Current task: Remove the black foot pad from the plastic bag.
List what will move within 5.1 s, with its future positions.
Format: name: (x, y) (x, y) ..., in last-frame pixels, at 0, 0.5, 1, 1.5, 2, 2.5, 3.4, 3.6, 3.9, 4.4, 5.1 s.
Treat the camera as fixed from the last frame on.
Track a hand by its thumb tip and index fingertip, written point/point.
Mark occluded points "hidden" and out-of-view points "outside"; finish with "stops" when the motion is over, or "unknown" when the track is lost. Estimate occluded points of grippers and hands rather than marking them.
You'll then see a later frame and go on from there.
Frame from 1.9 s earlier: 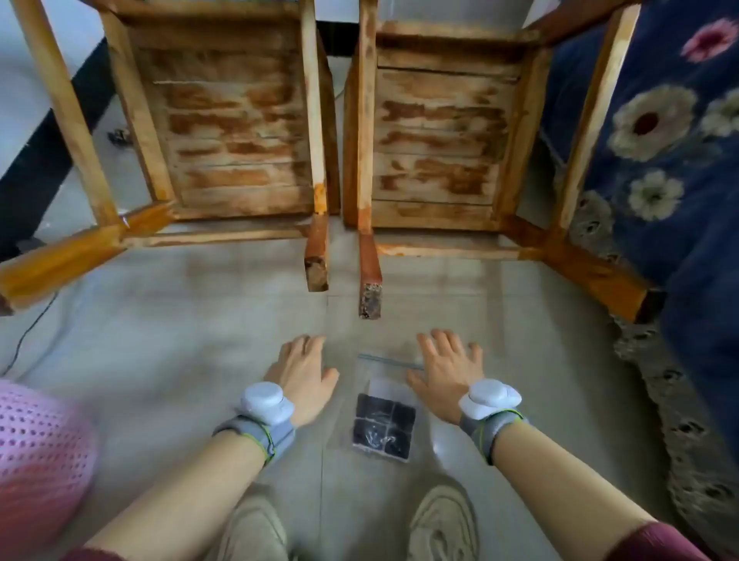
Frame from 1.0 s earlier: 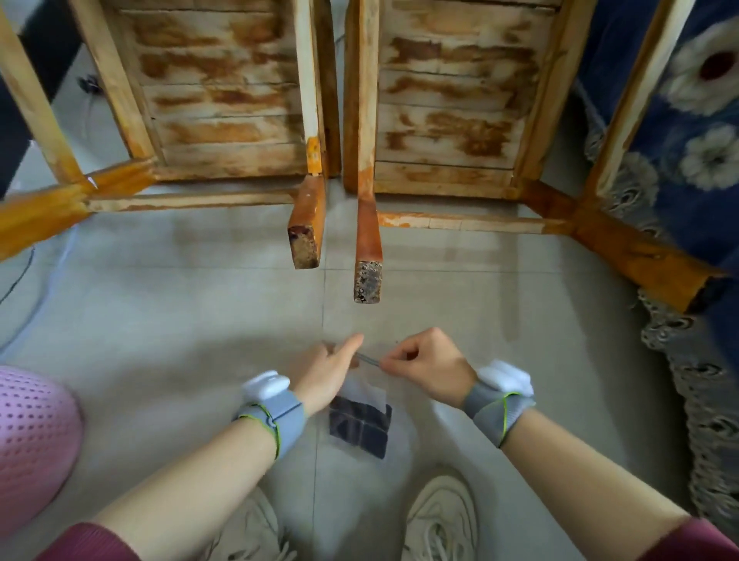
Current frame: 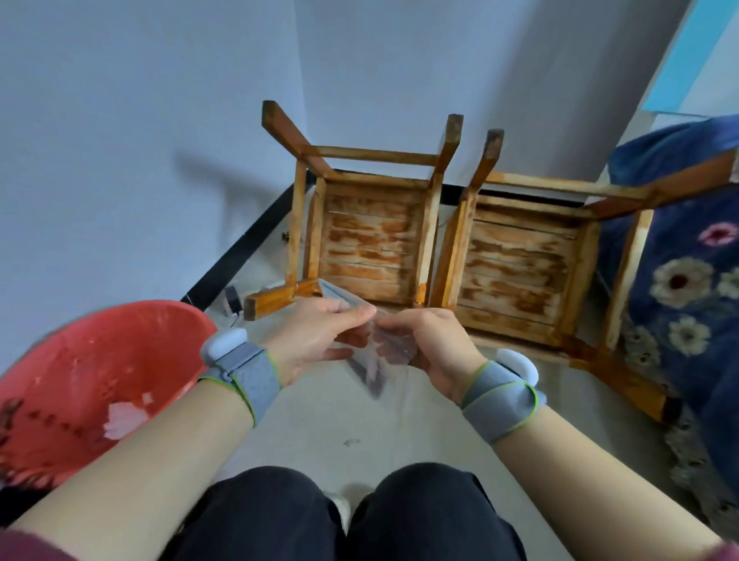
clear plastic zip bag: (369, 345) (344, 349) (335, 345) (300, 279) (336, 289) (311, 310) (340, 433) (340, 433) (340, 433) (340, 456) (127, 355)
white backing sheet with black foot pads: (367, 370) (343, 378) (316, 371) (274, 297) (309, 303) (370, 286) (351, 352) (344, 369) (341, 378) (346, 394) (309, 359)
white backing sheet with black foot pads: hidden hidden hidden hidden hidden hidden (354, 350) (349, 366) (345, 376) (349, 391) (316, 356)
left hand: (376, 305)/(372, 322) (332, 335)/(335, 348) (330, 332)/(318, 355) (280, 323)/(284, 304) (302, 306)/(309, 292) (269, 311)/(286, 312) (313, 395)/(314, 400) (320, 360)/(334, 354) (321, 376)/(325, 360) (309, 452)/(315, 419) (101, 389)/(99, 350)
right hand: (377, 325)/(372, 328) (373, 331)/(372, 331) (380, 322)/(352, 320) (365, 273)/(331, 273) (351, 305)/(349, 292) (386, 275)/(385, 284) (364, 346)/(362, 351) (358, 365)/(357, 371) (355, 377)/(354, 382) (358, 388)/(358, 395) (325, 352)/(327, 351)

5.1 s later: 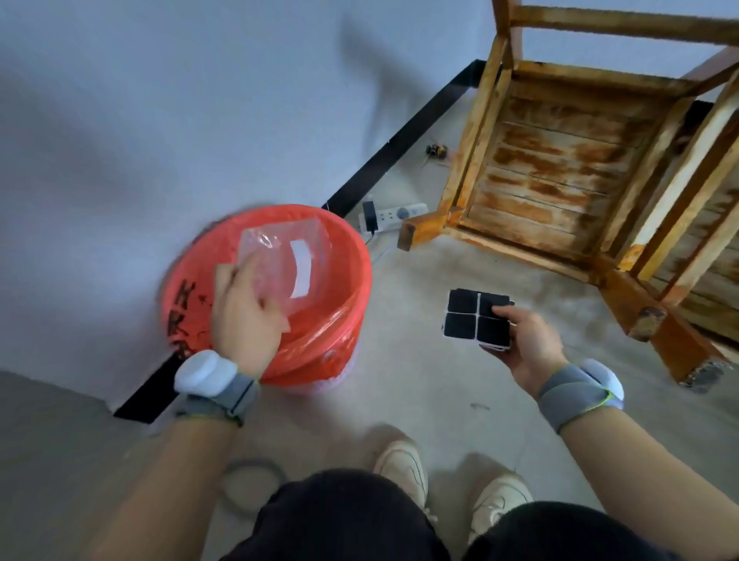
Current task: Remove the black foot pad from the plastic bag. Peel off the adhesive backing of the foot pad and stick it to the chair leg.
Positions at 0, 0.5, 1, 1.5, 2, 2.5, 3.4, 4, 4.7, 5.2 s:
clear plastic zip bag: (283, 264) (275, 294) stops
white backing sheet with black foot pads: (477, 318) (480, 325) (477, 380) (472, 373) (457, 296) (417, 287) (380, 191) (371, 201) (376, 205) (377, 202)
white backing sheet with black foot pads: (482, 315) (483, 323) (479, 386) (469, 400) stops
black square foot pad: hidden hidden hidden hidden (478, 278) (436, 271) (429, 226) (405, 236) stops
left hand: (261, 298)/(260, 255) (463, 326)/(460, 335) (470, 371)/(472, 373) (458, 367)/(462, 367) (460, 298)/(459, 277) (422, 285)/(423, 259) (385, 200)/(374, 180) (398, 230)/(376, 185) (398, 227)/(378, 190) (400, 219)/(380, 186)
right hand: (491, 311)/(489, 308) (493, 319)/(501, 325) (486, 376)/(485, 380) (493, 363)/(494, 360) (483, 281)/(479, 259) (431, 279)/(425, 262) (438, 223)/(436, 215) (409, 239)/(412, 235) (412, 236)/(414, 238) (412, 223)/(408, 221)

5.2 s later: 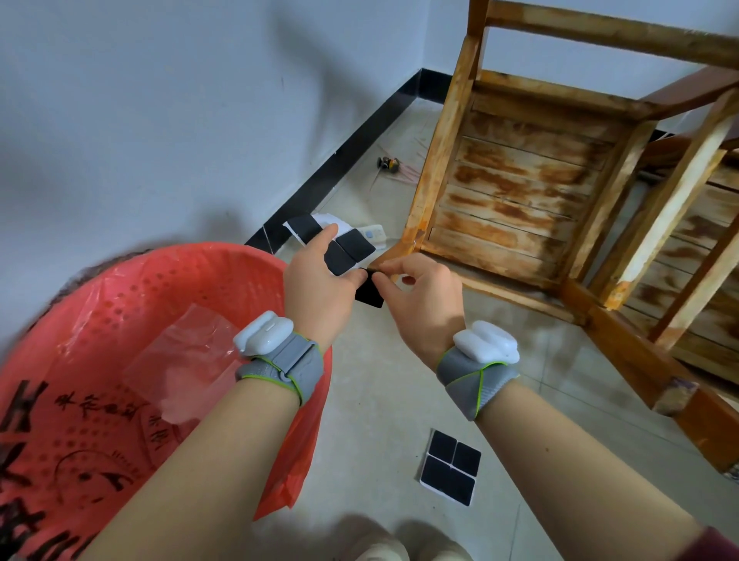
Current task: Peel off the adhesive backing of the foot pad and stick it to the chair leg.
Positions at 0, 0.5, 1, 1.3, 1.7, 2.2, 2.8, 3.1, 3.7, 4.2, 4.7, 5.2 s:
white backing sheet with black foot pads: (330, 242) (326, 246) (334, 246) (333, 247) (324, 239) (398, 299) (502, 377) (548, 389) (652, 419) (632, 392) (632, 383) (641, 360)
black square foot pad: hidden hidden hidden hidden hidden (444, 325) (570, 392) (711, 400) (709, 439) (681, 404) (681, 403) (689, 405)
left hand: (362, 265)/(333, 220) (361, 281)/(329, 225) (363, 294)/(341, 228) (359, 296)/(337, 230) (354, 285)/(335, 219) (419, 359)/(427, 271) (508, 397)/(546, 360) (546, 394)/(574, 379) (683, 429)/(644, 448) (664, 398)/(642, 415) (665, 396)/(653, 413) (672, 380)/(668, 392)
right hand: (379, 271)/(373, 267) (374, 294)/(378, 276) (377, 297)/(379, 277) (380, 292)/(379, 275) (381, 286)/(374, 269) (465, 317)/(453, 298) (572, 374)/(542, 400) (721, 386)/(693, 375) (716, 443)/(725, 442) (695, 399)/(692, 408) (699, 399)/(693, 400) (708, 393)/(674, 367)

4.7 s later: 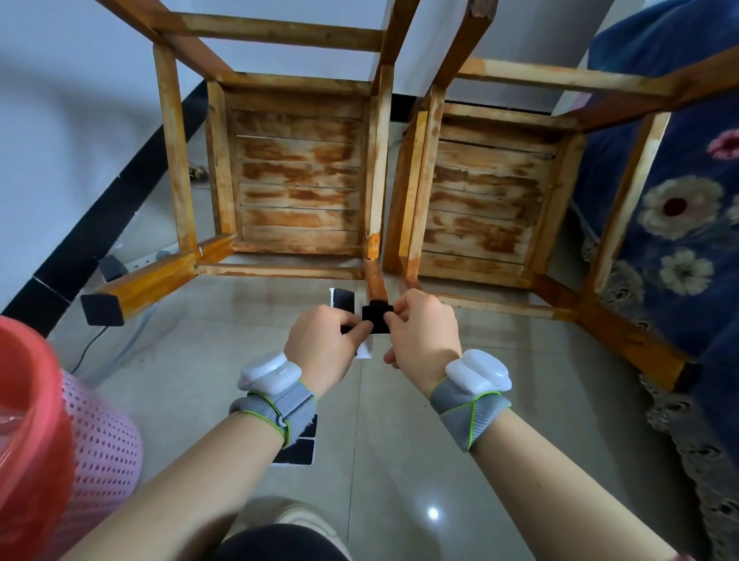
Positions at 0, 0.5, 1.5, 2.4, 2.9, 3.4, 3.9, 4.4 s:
white backing sheet with black foot pads: (349, 315) (348, 295) (349, 300) (348, 308) (328, 307) (239, 324) (217, 333) (78, 187)
black square foot pad: hidden hidden hidden hidden (309, 275) (231, 281) (211, 283) (120, 85)
black square foot pad: hidden hidden hidden hidden (311, 331) (205, 330) (193, 331) (34, 195)
left hand: (368, 317)/(370, 332) (368, 303)/(374, 312) (373, 323)/(368, 330) (368, 308)/(373, 321) (329, 309)/(351, 299) (208, 317)/(176, 305) (193, 306)/(178, 247) (36, 171)/(66, 154)
right hand: (393, 310)/(392, 312) (390, 304)/(374, 292) (381, 325)/(373, 301) (379, 319)/(376, 299) (377, 275)/(367, 267) (284, 291)/(283, 285) (220, 291)/(211, 268) (148, 75)/(146, 92)

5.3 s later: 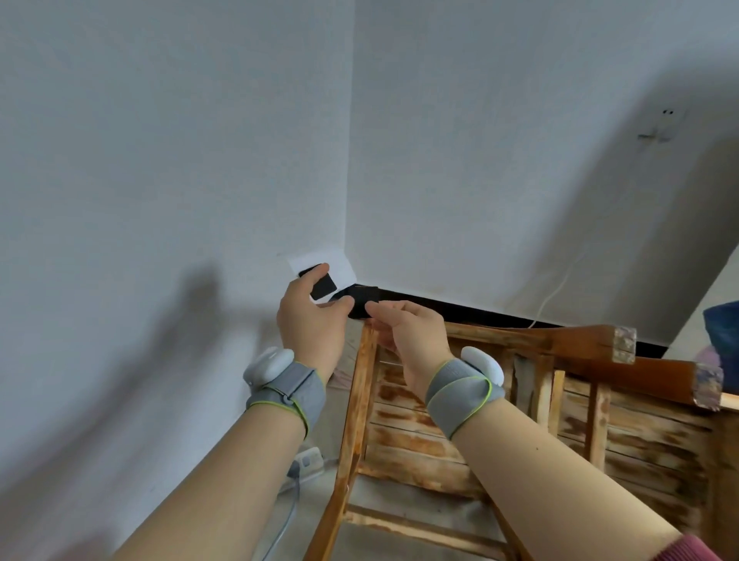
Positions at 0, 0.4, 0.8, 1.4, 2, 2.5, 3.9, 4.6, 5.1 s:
white backing sheet with black foot pads: (322, 275) (331, 272) (335, 272) (336, 273) (336, 279) (336, 281) (370, 402) (470, 500) (556, 486)
black square foot pad: (319, 282) (328, 278) (331, 280) (334, 284) (334, 289) (335, 291) (376, 420) (508, 514) (600, 492)
left hand: (351, 295)/(327, 261) (358, 287)/(339, 259) (357, 286)/(341, 261) (354, 281)/(342, 266) (360, 295)/(344, 270) (359, 297)/(347, 271) (376, 420)/(350, 378) (475, 505)/(466, 497) (568, 489)/(559, 474)
right hand: (368, 306)/(370, 312) (366, 298)/(371, 303) (369, 292)/(380, 285) (369, 284)/(369, 277) (370, 301)/(366, 278) (374, 286)/(367, 279) (420, 384)/(414, 396) (533, 469)/(534, 461) (602, 489)/(592, 489)

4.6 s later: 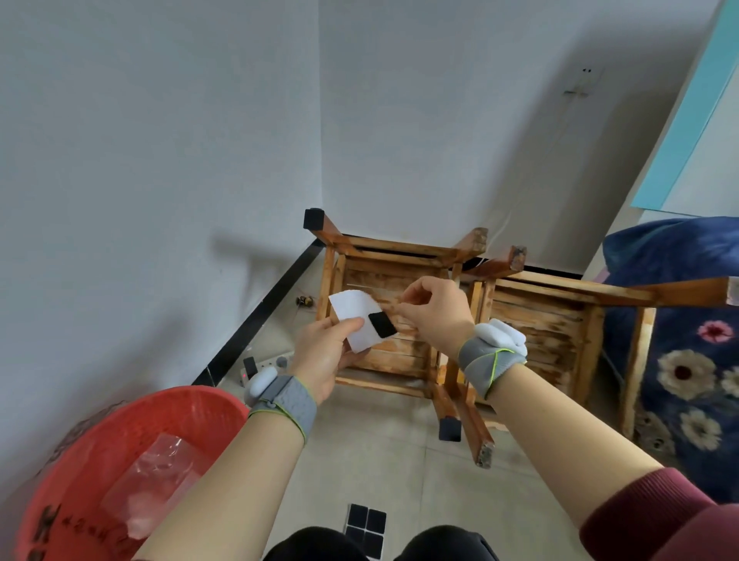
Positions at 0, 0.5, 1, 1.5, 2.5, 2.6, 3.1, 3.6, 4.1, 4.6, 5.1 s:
white backing sheet with black foot pads: (361, 319) (410, 310) (448, 303) (465, 231) (455, 227) (454, 225) (460, 225) (459, 228) (460, 232) (460, 232) (421, 277)
black square foot pad: (382, 325) (441, 315) (480, 267) (489, 241) (484, 235) stops
left hand: (363, 321)/(360, 319) (417, 312)/(411, 303) (441, 285)/(451, 289) (483, 236)/(477, 257) (478, 232)/(468, 252) (479, 231)/(466, 252) (480, 223)/(469, 247) (477, 230)/(474, 235) (478, 239)/(474, 242) (477, 239)/(472, 241) (422, 274)/(428, 270)
right hand: (400, 304)/(400, 299) (438, 313)/(433, 315) (495, 270)/(483, 267) (495, 240)/(494, 236) (486, 232)/(491, 233) (488, 231)/(490, 225) (487, 229)/(485, 230) (485, 237)/(485, 229) (490, 231)/(486, 231) (478, 230)/(488, 233) (467, 275)/(464, 257)

